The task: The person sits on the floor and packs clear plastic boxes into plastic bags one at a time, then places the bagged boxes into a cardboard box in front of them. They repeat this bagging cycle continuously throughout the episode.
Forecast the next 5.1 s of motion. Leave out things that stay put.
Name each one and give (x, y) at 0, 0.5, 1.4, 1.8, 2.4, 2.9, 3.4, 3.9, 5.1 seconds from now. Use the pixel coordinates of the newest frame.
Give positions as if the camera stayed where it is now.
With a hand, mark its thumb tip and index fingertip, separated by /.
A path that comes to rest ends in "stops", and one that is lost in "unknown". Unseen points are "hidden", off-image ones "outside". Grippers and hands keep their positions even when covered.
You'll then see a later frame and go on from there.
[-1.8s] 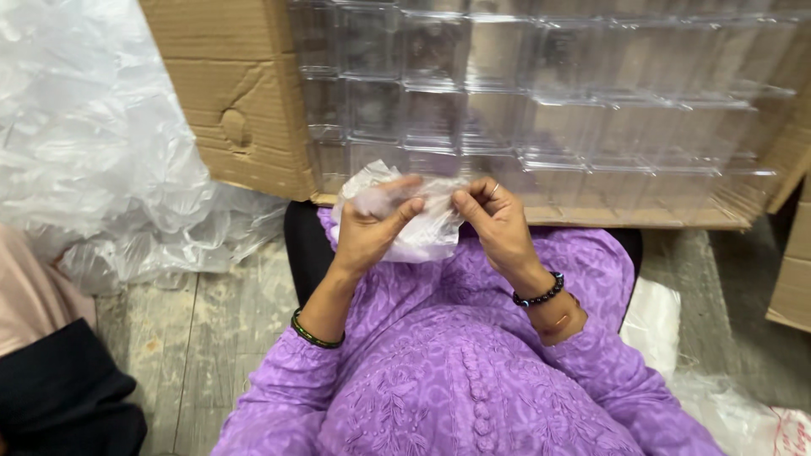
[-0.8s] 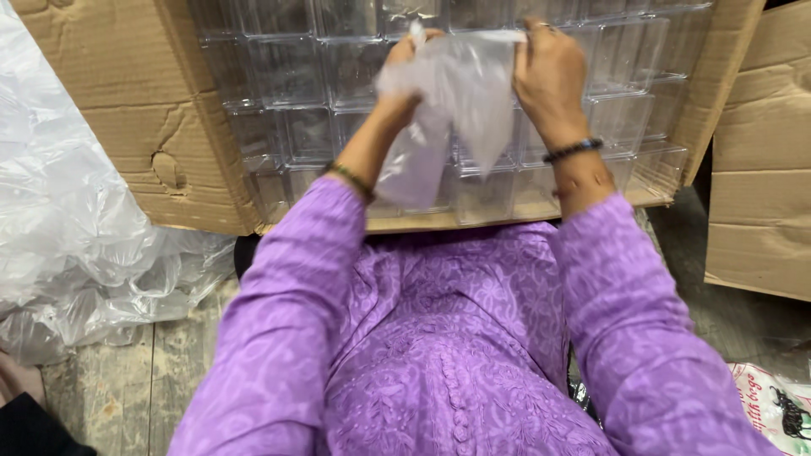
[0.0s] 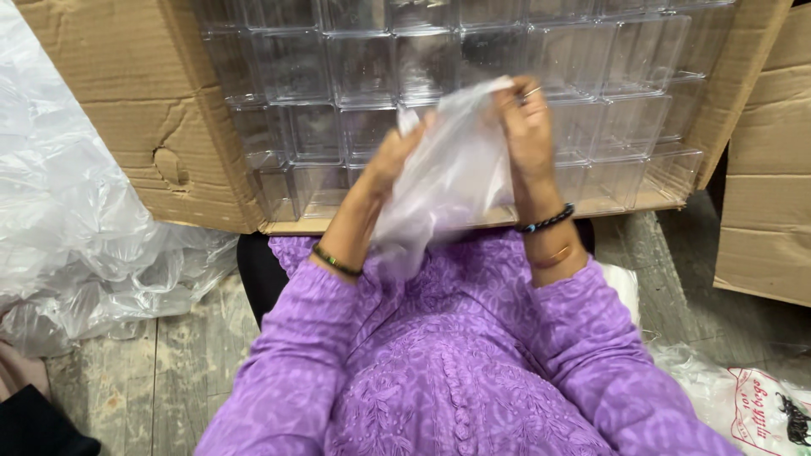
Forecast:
thin clear plastic bag: (450, 165) (124, 193) hidden hidden hidden hidden hidden hidden hidden
thin clear plastic bag: hidden hidden (411, 182) (425, 231) (436, 249) (446, 232) (513, 149) (612, 44) (344, 206)
clear plastic box: hidden hidden hidden hidden hidden hidden hidden (550, 48) (353, 209)
left hand: (431, 123)/(451, 127) outside/(12, 119) (355, 134)/(367, 111) (426, 184)/(418, 153) (434, 195)/(425, 197) (446, 186)/(448, 207) (486, 73)/(492, 70) (517, 25)/(515, 52) (305, 216)/(325, 174)
right hand: (500, 86)/(500, 87) (506, 141)/(511, 141) (427, 207)/(434, 191) (446, 202)/(444, 194) (473, 201)/(472, 201) (485, 194)/(479, 194) (576, 70)/(580, 65) (611, 47)/(624, 25) (484, 107)/(505, 89)

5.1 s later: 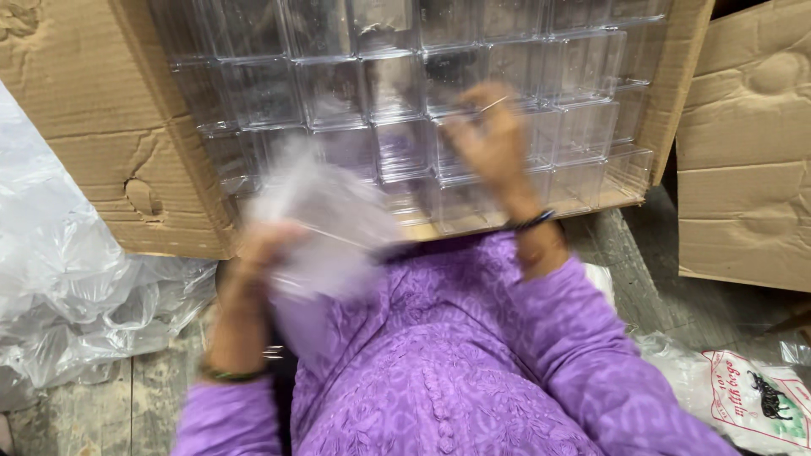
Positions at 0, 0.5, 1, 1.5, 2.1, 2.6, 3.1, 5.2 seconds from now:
thin clear plastic bag: (323, 225) (38, 187) hidden hidden hidden hidden hidden hidden
thin clear plastic bag: hidden hidden (266, 271) (364, 254) (373, 280) (382, 291) (389, 213) hidden
clear plastic box: (332, 228) (32, 183) hidden hidden hidden hidden hidden hidden
left hand: (284, 237)/(302, 196) (17, 167)/(36, 203) (232, 229)/(258, 212) (315, 224)/(341, 221) (381, 243)/(365, 256) (368, 251)/(380, 263) (373, 184)/(376, 179) unknown
right hand: (451, 122)/(469, 104) (479, 125)/(538, 69) (385, 216)/(416, 164) (409, 247)/(414, 218) (410, 242)/(406, 245) (415, 235)/(407, 245) (439, 189)/(438, 176) (421, 220)/(423, 209)

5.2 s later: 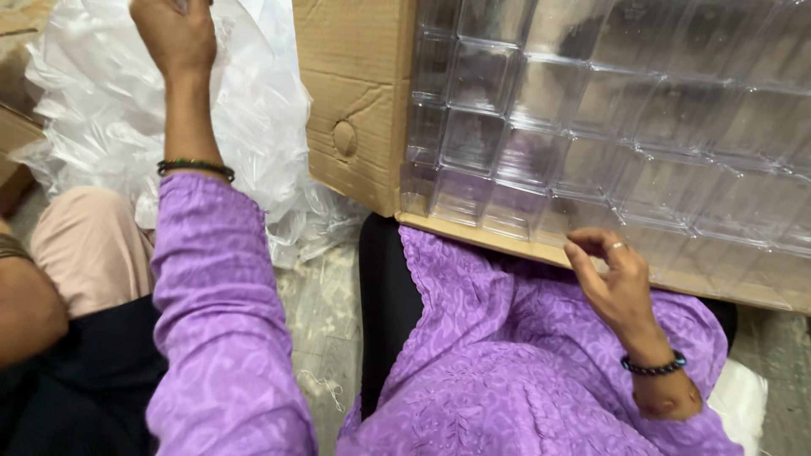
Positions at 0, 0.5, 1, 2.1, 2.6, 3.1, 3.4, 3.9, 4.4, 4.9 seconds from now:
thin clear plastic bag: hidden (466, 198) (495, 244) (592, 210) (540, 271) (258, 93) (232, 56) hidden hidden hidden
thin clear plastic bag: hidden hidden hidden hidden hidden hidden hidden (462, 223) (525, 256) (530, 288)
clear plastic box: hidden hidden hidden (617, 190) (547, 259) (249, 84) (232, 56) hidden hidden hidden
right hand: (569, 246)/(575, 235) (510, 231)/(521, 185) (565, 251)/(560, 250) (681, 181)/(674, 188) (625, 199)/(617, 190) (571, 216)/(565, 215) (588, 232)/(583, 231) (476, 276)/(469, 255) (559, 243)/(556, 238) (593, 242)/(579, 249)

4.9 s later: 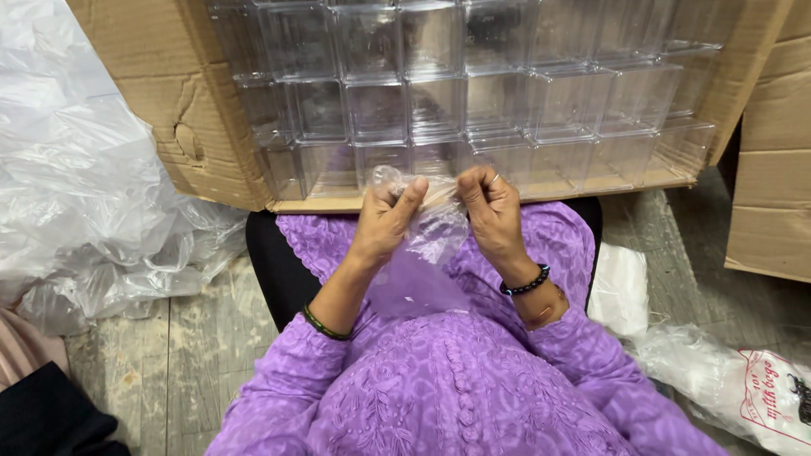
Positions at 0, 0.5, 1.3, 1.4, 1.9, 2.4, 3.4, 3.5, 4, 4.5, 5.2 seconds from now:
thin clear plastic bag: (428, 238) (461, 262) (466, 221) (460, 230) (319, 273) (298, 248) (398, 237) (397, 242) (377, 221) (367, 223) (378, 223)
clear plastic box: hidden hidden (468, 199) (462, 205) (330, 265) (301, 249) (409, 254) (407, 258) (379, 233) (368, 230) (379, 235)
left hand: (421, 188)/(423, 205) (432, 220)/(440, 220) (441, 174)/(444, 181) (434, 179)/(438, 185) (305, 257)/(320, 253) (300, 266)/(299, 254) (383, 250)/(407, 213) (379, 251)/(410, 217) (387, 252)/(361, 193) (366, 256)/(344, 191) (393, 257)/(360, 184)
right hand: (466, 178)/(458, 189) (512, 231)/(511, 221) (508, 185)/(503, 187) (501, 188)/(497, 189) (353, 237)/(355, 241) (311, 276)/(292, 213) (407, 233)/(423, 189) (402, 238)/(418, 192) (429, 232)/(413, 234) (407, 251)/(423, 213) (399, 272)/(404, 209)

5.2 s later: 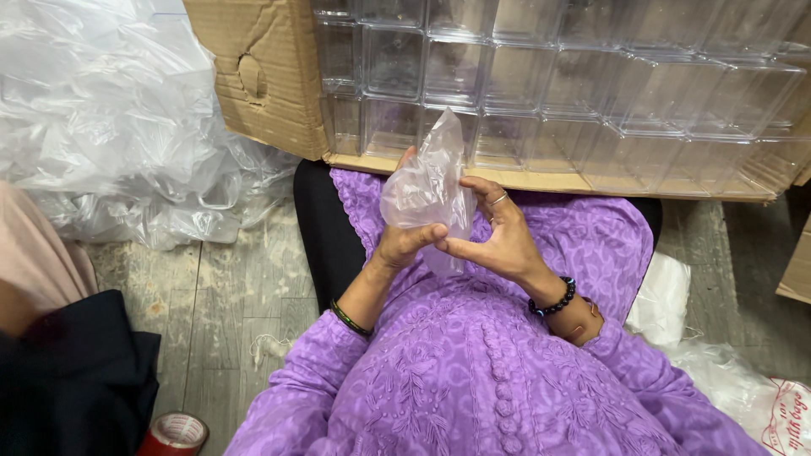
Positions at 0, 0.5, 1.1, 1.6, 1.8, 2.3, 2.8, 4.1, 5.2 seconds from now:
thin clear plastic bag: (428, 193) (417, 189) (430, 229) (210, 90) outside hidden hidden hidden hidden
clear plastic box: (427, 205) (424, 214) (432, 232) (208, 85) outside hidden hidden hidden hidden
white pack of plastic bags: (660, 296) (660, 296) (660, 296) (660, 296) (660, 296) (660, 296) (660, 296) (586, 266) (582, 265)
left hand: (441, 229)/(412, 149) (418, 196)/(441, 176) (420, 188)/(456, 198) (214, 110)/(221, 106) outside/(82, 1) outside unknown
right hand: (442, 245)/(457, 182) (431, 247)/(439, 187) (438, 246)/(441, 193) (434, 201)/(449, 135) (478, 200)/(492, 158) (587, 239)/(599, 225) (651, 329)/(672, 319) (558, 304)/(564, 298) (547, 290)/(543, 286)

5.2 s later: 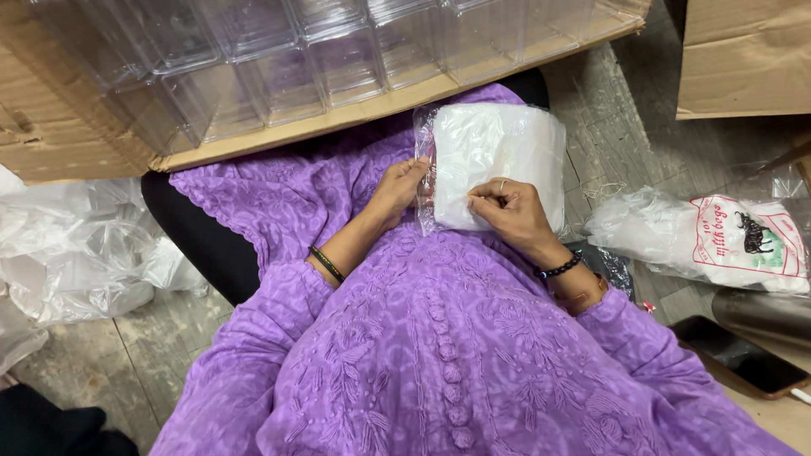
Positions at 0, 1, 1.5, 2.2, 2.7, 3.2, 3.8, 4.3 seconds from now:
small bunch of white plastic bags: hidden hidden hidden hidden (420, 183) (430, 157) (357, 133) (342, 131)
left hand: (426, 158)/(436, 170) (406, 193)/(408, 191) (404, 195)/(412, 198) (393, 191)/(399, 205) (402, 193)/(397, 197) (420, 186)/(416, 170) (398, 195)/(390, 165) (294, 128)/(323, 104)
right hand: (470, 203)/(467, 200) (428, 190)/(424, 188) (417, 195)/(412, 181) (435, 178)/(429, 181) (423, 176)/(428, 180) (434, 160)/(427, 155) (441, 72)/(427, 61) (440, 125)/(432, 125)

